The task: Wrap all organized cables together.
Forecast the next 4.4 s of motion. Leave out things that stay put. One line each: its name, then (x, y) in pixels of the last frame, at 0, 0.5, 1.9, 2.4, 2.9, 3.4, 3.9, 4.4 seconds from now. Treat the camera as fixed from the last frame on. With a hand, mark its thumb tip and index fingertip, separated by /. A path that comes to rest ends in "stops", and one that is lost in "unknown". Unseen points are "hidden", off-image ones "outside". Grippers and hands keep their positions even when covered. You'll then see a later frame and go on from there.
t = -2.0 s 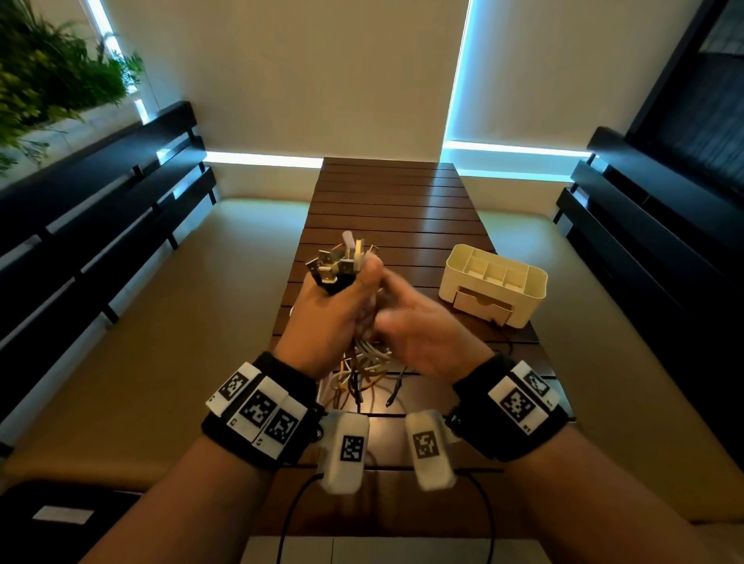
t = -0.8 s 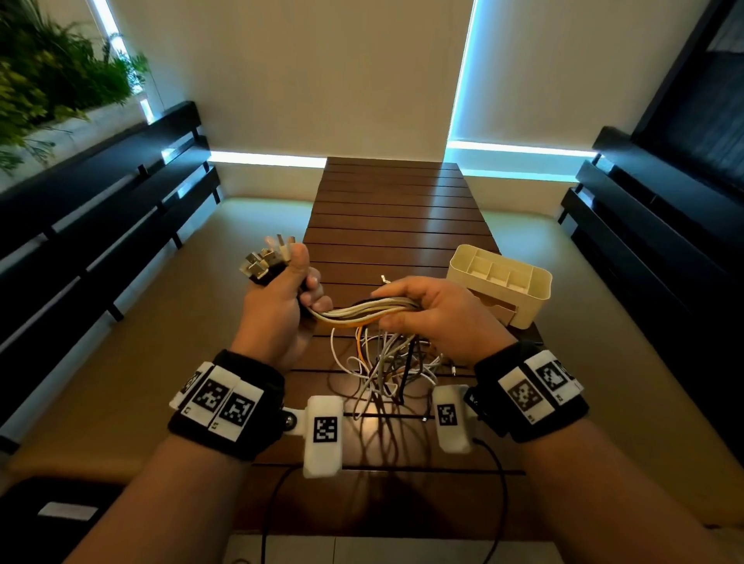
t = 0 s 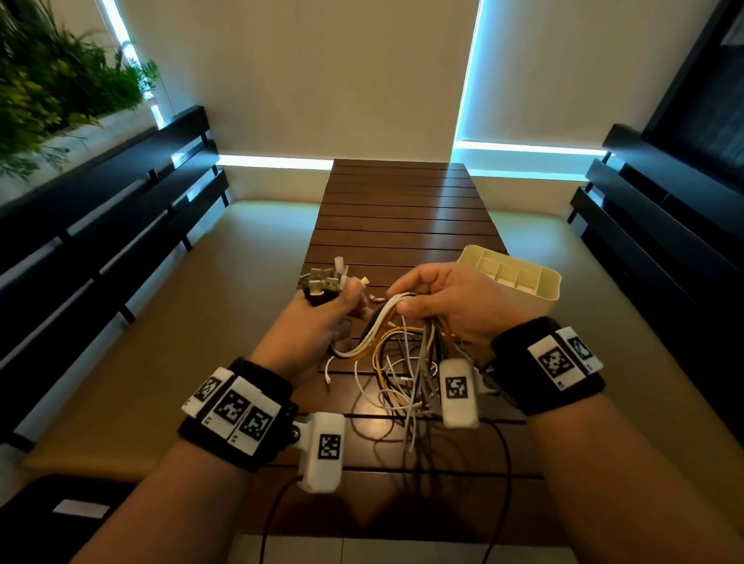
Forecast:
bundle of white, black and orange cables: (374, 331) (394, 332) (388, 314) (361, 303) (384, 309) (387, 303) (366, 281) (344, 278)
left hand: (356, 279)/(365, 299) (401, 330)/(400, 328) (395, 278)/(388, 293) (351, 270)/(343, 280) (391, 285)/(404, 277) (403, 294)/(422, 277) (390, 257)/(396, 251) (357, 235)/(357, 240)
right hand: (396, 309)/(388, 296) (391, 311)/(394, 292) (399, 262)/(390, 240) (388, 296)/(384, 301) (423, 259)/(391, 291) (407, 249)/(374, 266) (366, 341)/(404, 241) (397, 377)/(408, 279)

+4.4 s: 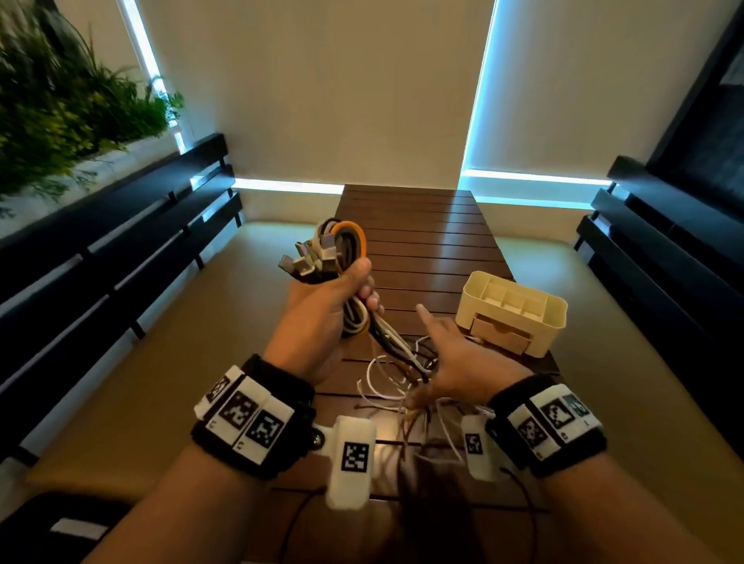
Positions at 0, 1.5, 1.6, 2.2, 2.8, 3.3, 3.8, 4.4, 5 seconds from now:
bundle of white, black and orange cables: (355, 302) (392, 353) (396, 355) (392, 361) (393, 358) (385, 359) (369, 354) (328, 324) (284, 268)
left hand: (368, 263)/(369, 268) (393, 326)/(399, 321) (408, 339)/(412, 330) (421, 376)/(410, 359) (414, 359)/(425, 342) (410, 349)/(403, 346) (398, 355)/(391, 347) (345, 327)/(328, 326) (281, 252)/(279, 255)
right hand: (404, 402)/(416, 304) (423, 299)/(417, 303) (417, 302)/(415, 306) (404, 307)/(403, 311) (406, 303)/(404, 307) (395, 311)/(379, 281) (385, 294)/(364, 271) (356, 341)/(353, 309) (428, 357)/(444, 325)

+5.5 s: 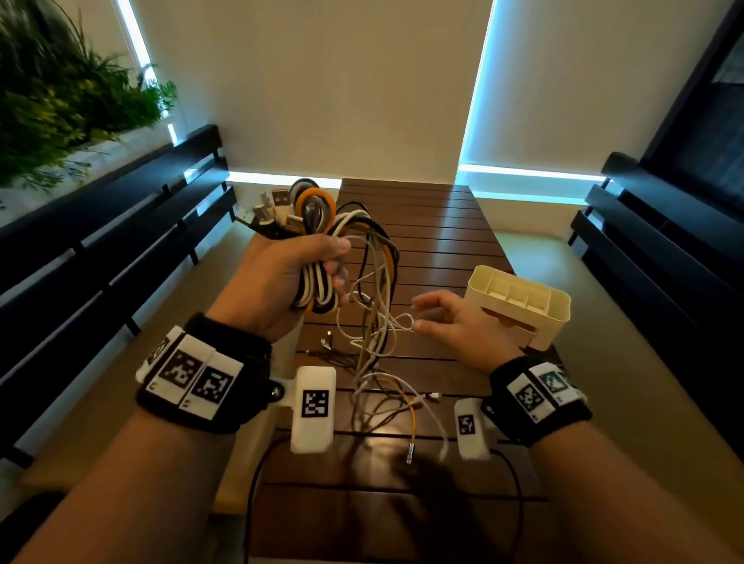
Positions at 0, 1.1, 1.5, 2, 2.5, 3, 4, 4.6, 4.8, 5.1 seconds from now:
bundle of white, black and orange cables: (331, 265) (303, 254) (365, 299) (345, 282) (382, 298) (390, 288) (340, 252) (370, 285) (374, 283) (367, 278)
left hand: (346, 244)/(339, 251) (311, 227)/(314, 233) (384, 288)/(372, 299) (358, 260)/(354, 271) (403, 295)/(412, 264) (412, 300)/(424, 288) (365, 240)/(369, 210) (387, 274)/(397, 264) (398, 273)/(403, 254) (394, 263)/(397, 239)
right hand: (412, 324)/(411, 301) (478, 352)/(468, 342) (413, 308)/(419, 245) (401, 281)/(391, 277) (416, 247)/(388, 246) (398, 244)/(381, 246) (396, 332)/(396, 342) (431, 321)/(432, 278) (409, 323)/(413, 309) (412, 335)/(418, 331)

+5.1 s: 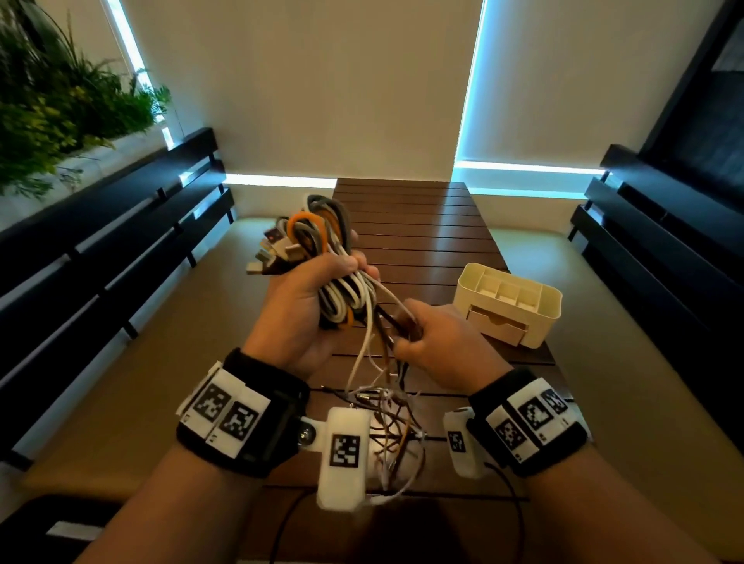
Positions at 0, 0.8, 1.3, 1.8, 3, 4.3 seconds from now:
bundle of white, black and orange cables: (335, 279) (291, 268) (279, 264) (262, 265) (335, 272) (365, 346)
left hand: (356, 265)/(361, 239) (295, 249)/(298, 226) (288, 241)/(289, 225) (269, 240)/(270, 227) (362, 269)/(365, 245) (373, 354)/(393, 331)
right hand: (386, 335)/(391, 332) (459, 318)/(461, 319) (441, 329)/(452, 342) (436, 387)/(439, 332) (338, 354)/(345, 275) (390, 334)/(396, 317)

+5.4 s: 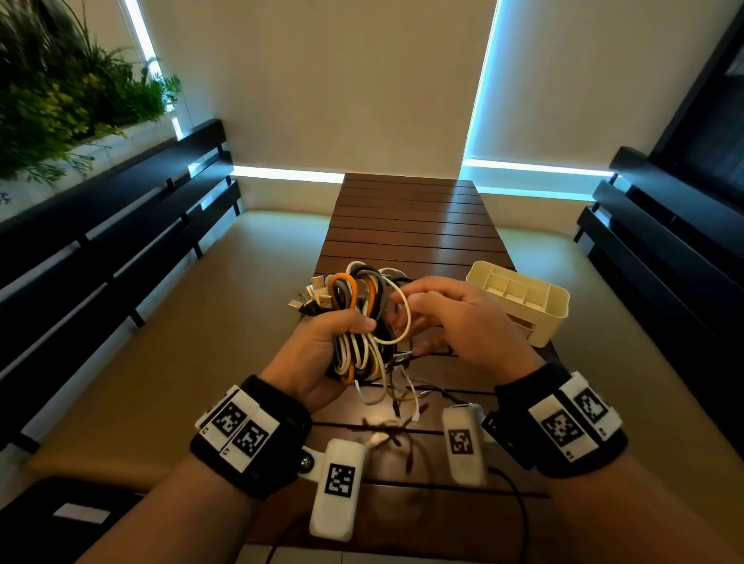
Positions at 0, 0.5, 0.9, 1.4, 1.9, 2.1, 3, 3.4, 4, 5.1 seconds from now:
bundle of white, black and orange cables: (360, 323) (371, 326) (377, 327) (375, 335) (370, 329) (339, 312) (356, 322) (333, 304) (335, 310) (355, 319)
left hand: (373, 324)/(390, 308) (389, 339)/(405, 310) (398, 329)/(410, 308) (404, 334)/(410, 320) (397, 322)/(406, 313) (361, 288)/(369, 294) (380, 318)/(392, 317) (351, 291)/(363, 291) (350, 299)/(365, 298) (376, 310)/(389, 296)
right hand: (413, 298)/(389, 305) (398, 318)/(405, 298) (402, 313)/(426, 292) (393, 310)/(381, 270) (389, 302)/(383, 255) (373, 359)/(382, 346) (373, 365)/(398, 264) (389, 333)/(397, 341) (373, 348)/(403, 327) (408, 306)/(386, 288)

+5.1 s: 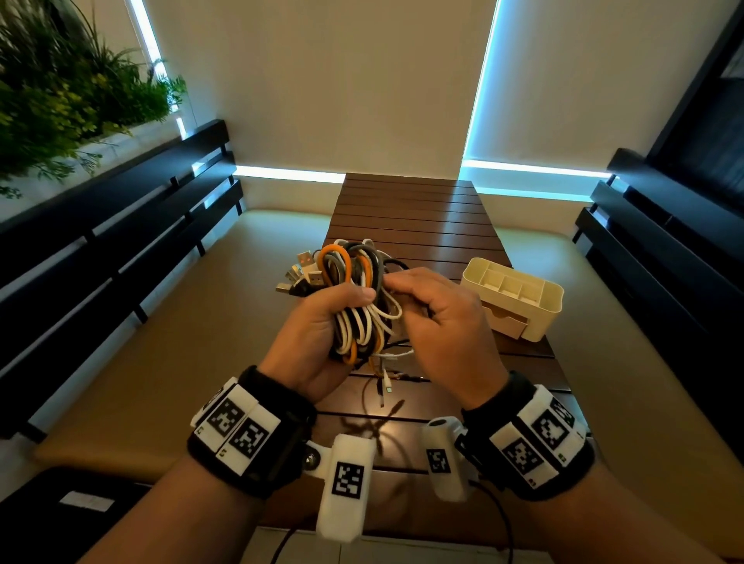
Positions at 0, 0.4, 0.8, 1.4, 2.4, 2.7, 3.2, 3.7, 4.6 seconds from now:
bundle of white, black and orange cables: (352, 302) (347, 301) (340, 300) (368, 318) (414, 304) (382, 272) (364, 261) (319, 265) (346, 300)
left hand: (372, 293)/(385, 282) (370, 299)/(380, 281) (364, 287)/(372, 279) (394, 329)/(403, 304) (441, 323)/(442, 299) (423, 272)/(422, 254) (381, 263)/(389, 254) (324, 266)/(337, 256) (363, 311)/(372, 284)
right hand: (403, 291)/(382, 274) (371, 315)/(363, 297) (361, 311)/(371, 308) (389, 314)/(385, 282) (456, 258)/(454, 256) (450, 325)/(450, 311) (418, 284)/(432, 218) (363, 281)/(363, 268) (389, 242)/(348, 255)

